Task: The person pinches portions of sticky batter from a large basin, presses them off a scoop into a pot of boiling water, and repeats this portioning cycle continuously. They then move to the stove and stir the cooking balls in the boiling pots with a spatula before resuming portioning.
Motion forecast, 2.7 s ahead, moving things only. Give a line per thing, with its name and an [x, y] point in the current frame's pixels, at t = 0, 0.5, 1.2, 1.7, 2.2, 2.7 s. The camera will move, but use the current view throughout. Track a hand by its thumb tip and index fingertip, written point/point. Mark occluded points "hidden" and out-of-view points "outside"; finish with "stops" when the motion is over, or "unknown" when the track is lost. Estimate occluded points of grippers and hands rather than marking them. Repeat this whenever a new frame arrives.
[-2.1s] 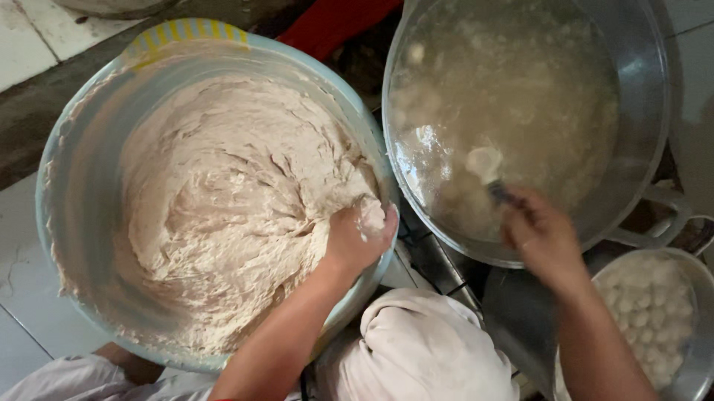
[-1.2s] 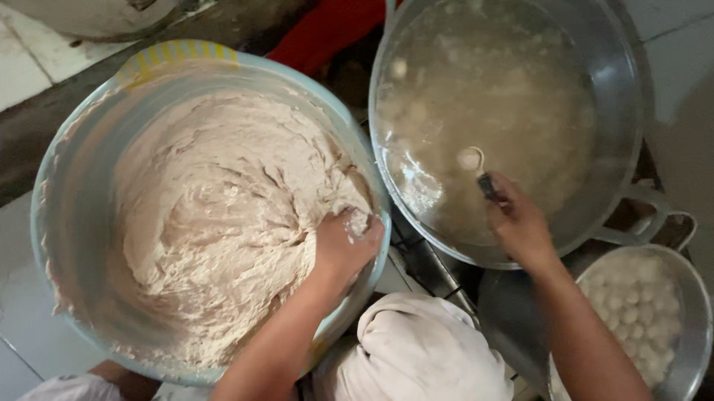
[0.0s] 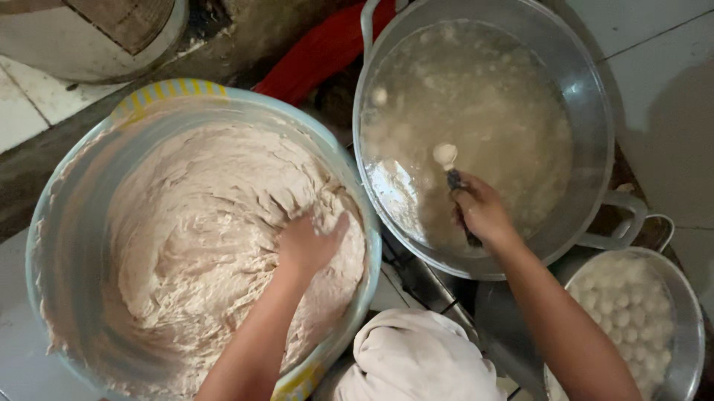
small white scoop with black handle: [452, 175] [463, 182] [421, 221] [428, 226] [406, 246] [468, 209]
left hand: [352, 210]/[318, 199] [372, 223]/[355, 234] [367, 229]/[337, 223] [373, 227]/[358, 226] [372, 237]/[353, 234] [368, 233]/[360, 232]
right hand: [446, 180]/[440, 161] [467, 204]/[464, 189] [441, 242]/[430, 221] [449, 251]/[441, 231] [426, 266]/[415, 244] [476, 236]/[471, 214]

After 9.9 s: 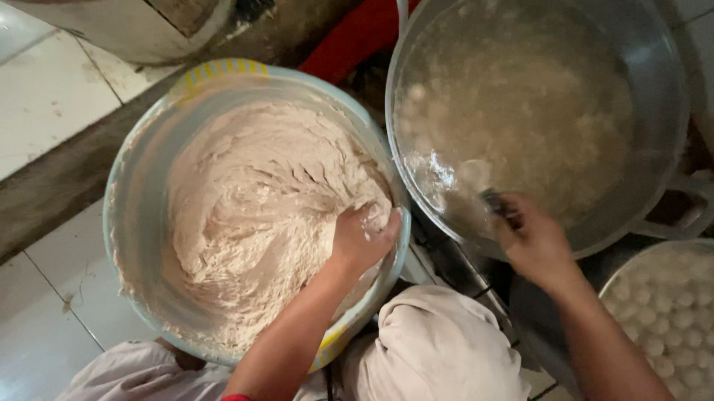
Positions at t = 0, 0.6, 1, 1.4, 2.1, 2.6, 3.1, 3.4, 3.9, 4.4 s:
small white scoop with black handle: [488, 195] [423, 238] [505, 200] [419, 242] [500, 212] [437, 232] [434, 231] [526, 184] [465, 227] [436, 239]
left hand: [395, 213]/[379, 207] [399, 227]/[388, 218] [399, 217]/[389, 219] [408, 232]/[397, 223] [393, 224]/[371, 213] [404, 225]/[393, 218] [353, 204]/[320, 196] [359, 215]/[339, 214] [407, 226]/[390, 228] [397, 230]/[384, 221]
right hand: [495, 219]/[498, 201] [446, 256]/[436, 232] [510, 227]/[512, 200] [436, 262]/[428, 234] [511, 235]/[507, 213] [458, 254]/[452, 229] [450, 250]/[445, 230] [531, 209]/[533, 185] [487, 247]/[483, 231] [456, 260]/[445, 235]

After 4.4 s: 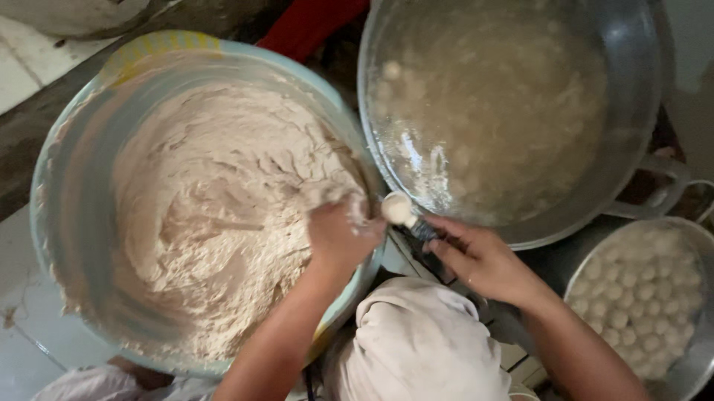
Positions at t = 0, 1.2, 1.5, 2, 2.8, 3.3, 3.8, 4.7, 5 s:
small white scoop with black handle: [415, 224] [474, 170] [465, 179] [392, 218] [487, 111] [390, 211] [459, 144] [468, 160] [506, 155]
left hand: [375, 216]/[360, 207] [371, 201]/[352, 196] [375, 202]/[366, 210] [369, 206]/[359, 185] [367, 179]/[359, 181] [375, 203]/[370, 195] [363, 182]/[351, 185] [276, 146]/[230, 137] [301, 133]/[250, 135]
right hand: [436, 245]/[424, 219] [482, 196]/[479, 162] [474, 209]/[471, 182] [409, 238]/[394, 216] [483, 137]/[491, 115] [412, 230]/[401, 206] [468, 170]/[469, 135] [469, 181]/[469, 156] [511, 177]/[515, 146]

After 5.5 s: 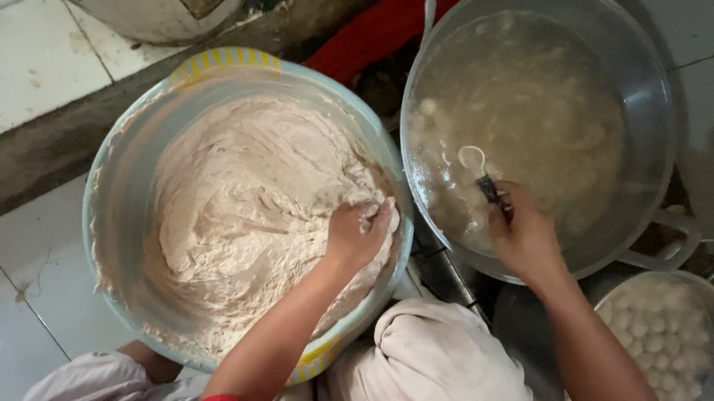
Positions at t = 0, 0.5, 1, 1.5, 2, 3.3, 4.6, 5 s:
small white scoop with black handle: [484, 180] [419, 235] [476, 184] [423, 229] [488, 187] [455, 197] [496, 170] [444, 224]
left hand: [390, 205]/[380, 211] [400, 222]/[393, 219] [394, 215]/[382, 215] [401, 221]/[390, 214] [379, 231]/[362, 204] [389, 228]/[375, 215] [394, 234]/[380, 223] [399, 223]/[387, 226]
right hand: [492, 209]/[500, 184] [442, 259]/[438, 234] [483, 209]/[486, 181] [443, 253]/[439, 226] [493, 215]/[499, 185] [468, 225]/[461, 196] [496, 194]/[500, 167] [463, 251]/[458, 227]

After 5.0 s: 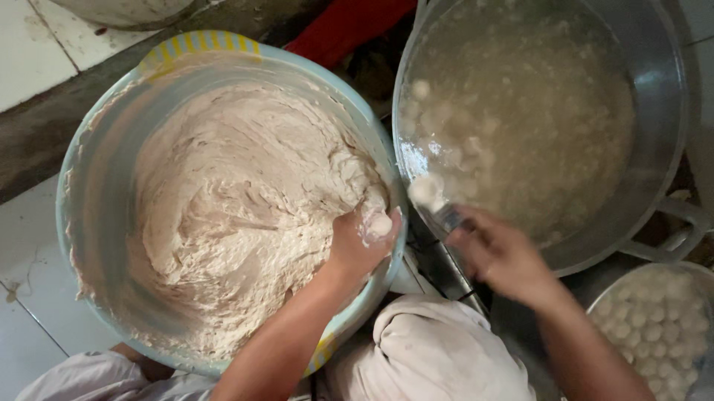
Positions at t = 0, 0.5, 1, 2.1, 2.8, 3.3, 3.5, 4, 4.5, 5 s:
small white scoop with black handle: [442, 212] [410, 232] [471, 140] [514, 184] [420, 239] [533, 197] [545, 197] [422, 250] [499, 221] [426, 249]
left hand: [395, 213]/[382, 215] [375, 227]/[365, 216] [393, 227]/[358, 208] [395, 216]/[377, 217] [400, 231]/[394, 210] [392, 192]/[368, 162] [386, 207]/[374, 208] [401, 239]/[388, 231] [392, 226]/[372, 220] [407, 240]/[393, 232]
right hand: [462, 240]/[457, 215] [435, 253]/[421, 232] [470, 170]/[487, 148] [519, 214]/[523, 181] [438, 264]/[426, 239] [543, 222]/[547, 201] [552, 224]/[560, 206] [438, 275]/[431, 245] [506, 250]/[509, 220] [442, 277]/[439, 246]

